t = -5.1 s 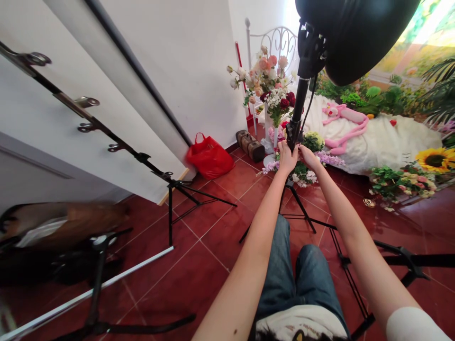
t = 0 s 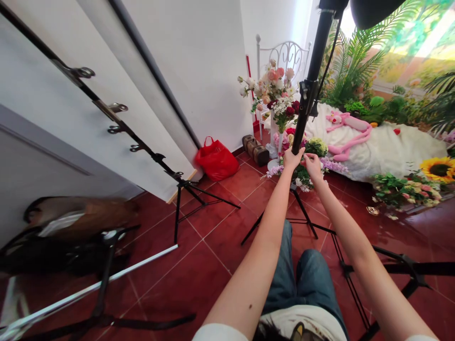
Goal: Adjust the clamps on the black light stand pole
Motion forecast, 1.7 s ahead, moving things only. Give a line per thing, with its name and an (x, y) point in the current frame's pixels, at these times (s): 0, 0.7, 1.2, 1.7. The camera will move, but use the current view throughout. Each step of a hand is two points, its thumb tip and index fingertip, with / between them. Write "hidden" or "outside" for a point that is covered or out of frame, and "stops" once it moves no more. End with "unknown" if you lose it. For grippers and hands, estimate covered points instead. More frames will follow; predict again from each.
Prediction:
black light stand pole with lamp head: (308, 95) (317, 98) (337, 121) (337, 121)
left hand: (305, 148)/(302, 151) (303, 147)/(291, 150) (403, 195)/(393, 187) outside
right hand: (304, 158)/(308, 160) (420, 281)/(417, 276) outside/(451, 311) outside

